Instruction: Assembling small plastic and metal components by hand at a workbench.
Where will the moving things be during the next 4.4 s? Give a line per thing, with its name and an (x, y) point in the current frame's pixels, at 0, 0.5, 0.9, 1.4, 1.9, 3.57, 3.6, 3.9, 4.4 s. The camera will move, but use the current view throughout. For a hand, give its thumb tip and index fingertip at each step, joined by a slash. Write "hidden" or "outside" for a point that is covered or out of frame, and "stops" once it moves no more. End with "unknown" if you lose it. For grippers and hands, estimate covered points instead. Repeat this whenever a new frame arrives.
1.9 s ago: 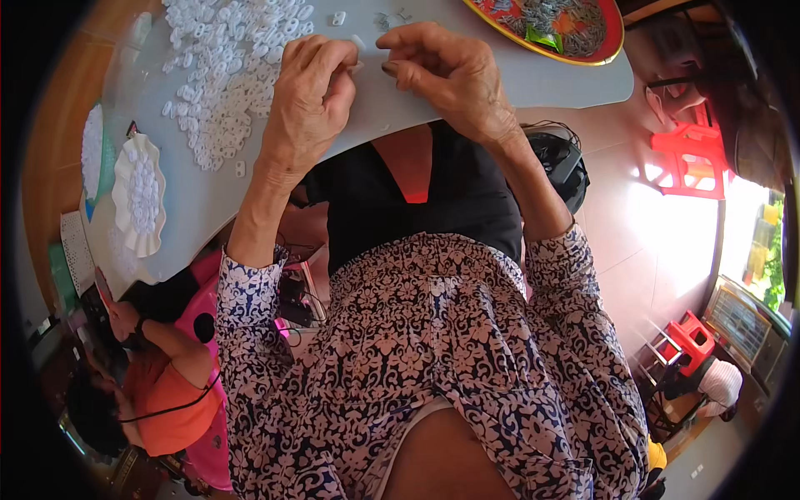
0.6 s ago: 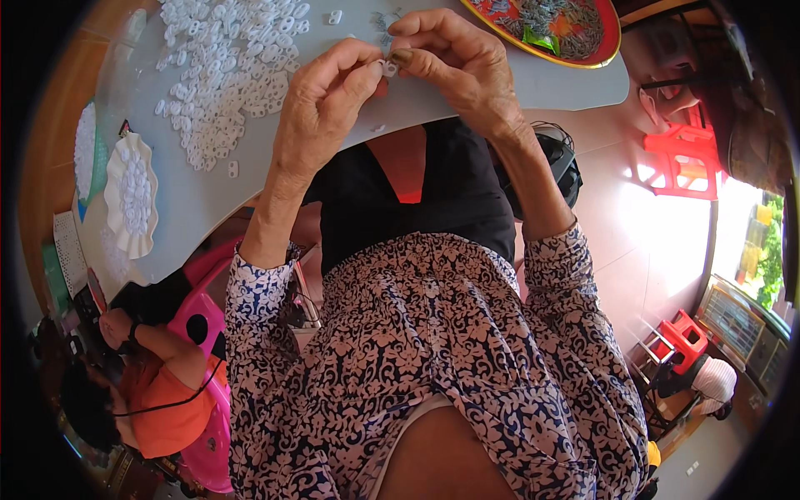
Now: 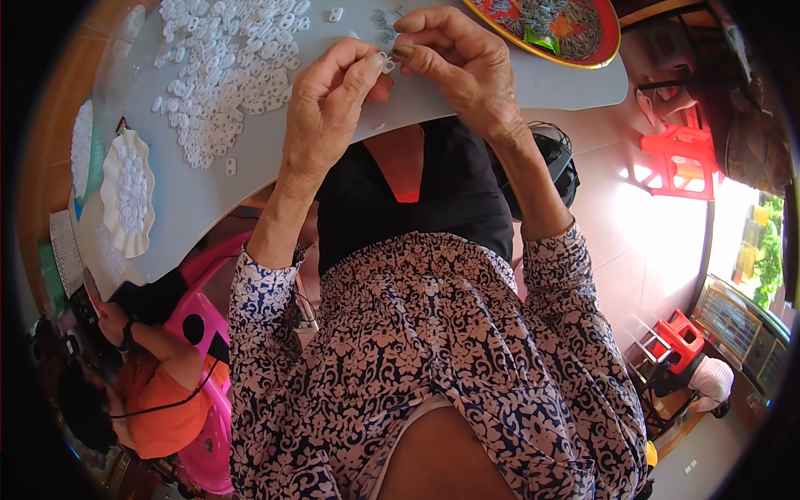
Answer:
white plastic clip half: (388, 64) (388, 64) (388, 65) (386, 71) (391, 71) (386, 63) (386, 63) (379, 61) (385, 46)
right hand: (403, 52)/(400, 29) (402, 52)/(399, 29) (401, 53)/(398, 31) (398, 59)/(392, 45) (392, 59)/(394, 58) (394, 55)/(391, 55) (394, 55)/(390, 55) (389, 56)/(386, 56) (392, 52)/(389, 49)

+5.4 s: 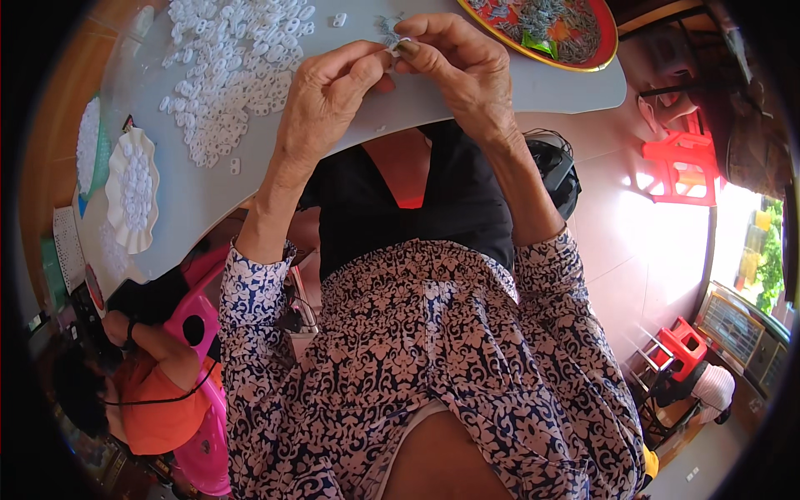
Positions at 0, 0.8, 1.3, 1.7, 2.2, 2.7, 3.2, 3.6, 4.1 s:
white plastic clip half: (396, 49) (401, 47) (393, 56) (414, 40) (403, 50) (400, 47) (393, 52) stops
white plastic clip half: hidden (380, 49) (384, 51) (343, 25) (347, 28) (370, 41) (381, 37) (382, 37) (396, 41)
left hand: (380, 58)/(389, 54) (367, 56)/(381, 62) (371, 69)/(373, 71) (330, 48)/(336, 39) (343, 33)/(337, 24) (357, 35)/(363, 46) (367, 33)/(382, 51) (368, 33)/(380, 50) (386, 38)/(381, 56)
right hand: (408, 48)/(398, 31) (415, 46)/(407, 28) (407, 55)/(397, 40) (426, 38)/(418, 24) (417, 46)/(408, 33) (412, 49)/(405, 32) (402, 59)/(399, 35) stops

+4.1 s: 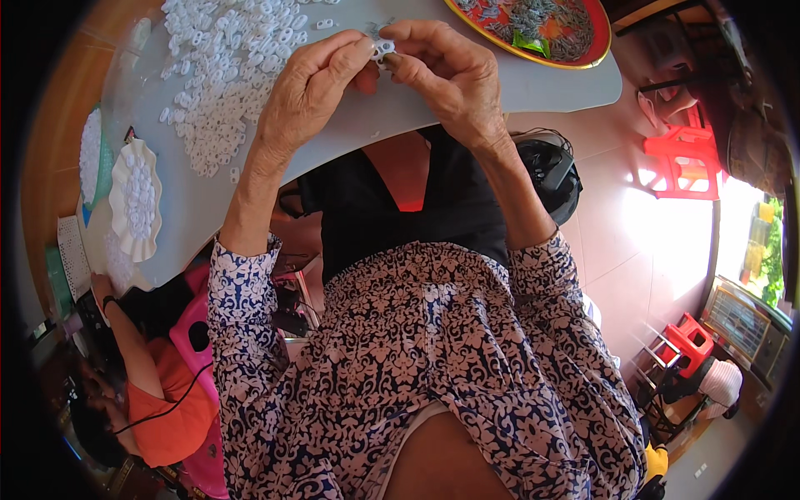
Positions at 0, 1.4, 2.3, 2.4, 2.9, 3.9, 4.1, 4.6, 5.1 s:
white plastic clip half: (381, 60) (390, 76) (382, 50) (390, 2) hidden hidden hidden hidden hidden
white plastic clip half: (384, 47) (391, 72) (381, 46) outside hidden hidden hidden hidden hidden
white plastic clip half: hidden hidden hidden hidden hidden (327, 59) (334, 52) (312, 83) (332, 83)
left hand: (373, 46)/(371, 63) (370, 62)/(369, 82) (376, 67)/(368, 73) (363, 71)/(366, 79) (317, 82)/(337, 94) (312, 52)/(336, 68) (319, 51)/(337, 59) (303, 84)/(314, 84) (324, 83)/(334, 79)
right hand: (393, 62)/(386, 35) (384, 84)/(393, 73) (391, 48)/(392, 33) (392, 3)/outside outside (340, 58)/(331, 48) (354, 43)/(348, 36) (327, 63)/(329, 64) (381, 19)/(378, 19)

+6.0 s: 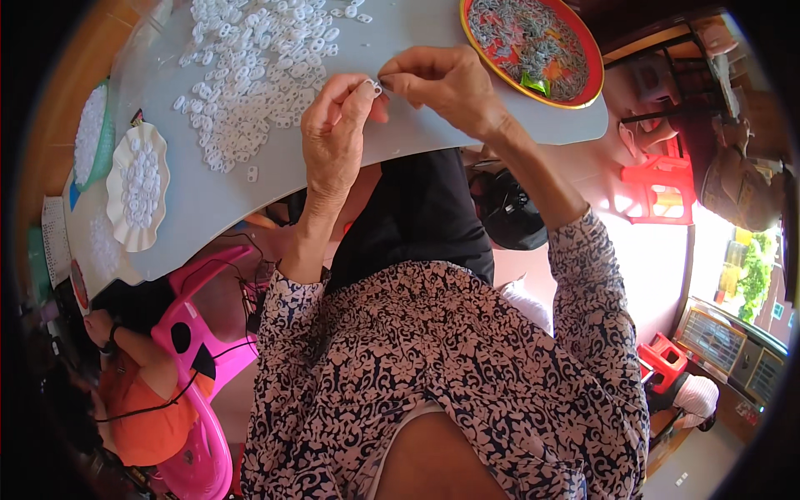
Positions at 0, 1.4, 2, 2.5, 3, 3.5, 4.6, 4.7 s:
white plastic clip half: (374, 87) (391, 96) (394, 97) (390, 89) (393, 87) stops
small metal spring: (381, 82) (396, 89) (394, 92) hidden hidden hidden hidden hidden
left hand: (368, 84)/(377, 88) (386, 91)/(390, 99) (388, 91)/(394, 99) (387, 92)/(393, 97) (390, 91)/(397, 97) (393, 89)/(399, 98) (343, 26)/(348, 17) (344, 27)/(349, 16)
right hand: (393, 83)/(394, 84) (404, 87)/(400, 61) (398, 87)/(397, 91) stops

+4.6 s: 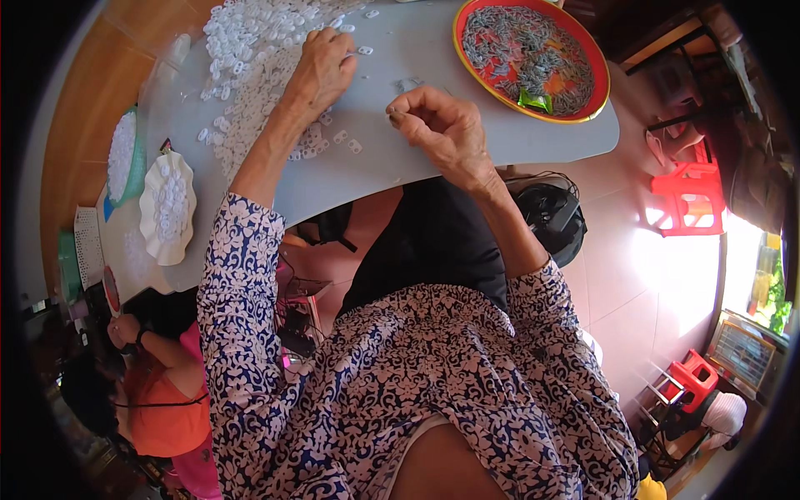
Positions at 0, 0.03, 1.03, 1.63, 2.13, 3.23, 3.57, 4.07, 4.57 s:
white plastic clip half: (394, 117) (394, 116) (413, 94) (401, 99) (402, 108) (390, 111) (393, 118) (394, 123) (401, 125)
white plastic clip half: hidden hidden (385, 94) (382, 96) (378, 95) (390, 100) (392, 106) (394, 117) (401, 120)
left hand: (348, 59)/(351, 49) (348, 60)/(352, 49) (378, 100)/(377, 93) (385, 100)/(391, 117) (364, 94)/(375, 114) (377, 99)/(381, 116) (378, 102)/(379, 122) (378, 110)/(376, 125) (385, 118)/(384, 124)
right hand: (396, 120)/(394, 117) (397, 119)/(395, 117) (421, 89)/(410, 91) (411, 98)/(400, 97) (404, 110)/(398, 93) (395, 115)/(393, 91) (388, 129)/(389, 99) (386, 132)/(398, 115) (392, 133)/(406, 118)

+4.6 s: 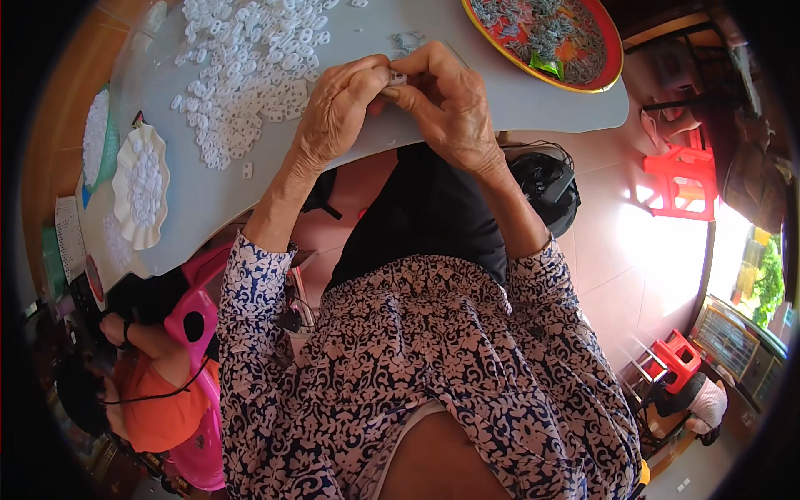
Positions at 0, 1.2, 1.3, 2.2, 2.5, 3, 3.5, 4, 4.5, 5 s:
white plastic clip half: hidden hidden hidden hidden hidden (356, 50) (356, 64) (353, 76) (366, 83) (363, 76)
left hand: (379, 73)/(376, 80) (388, 63)/(386, 77) (386, 63)/(385, 77) (326, 74)/(344, 86) (328, 72)/(347, 86) (332, 65)/(344, 75) (349, 66)/(355, 69) (333, 72)/(350, 73) (352, 75)/(362, 80) (357, 76)/(363, 75)
right hand: (387, 90)/(403, 74) (393, 83)/(400, 68) (394, 80)/(400, 66) outside outside (351, 38)/(351, 44) (368, 60)/(365, 64) (394, 24)/(394, 19) (413, 18)/(411, 15) (392, 57)/(389, 55)

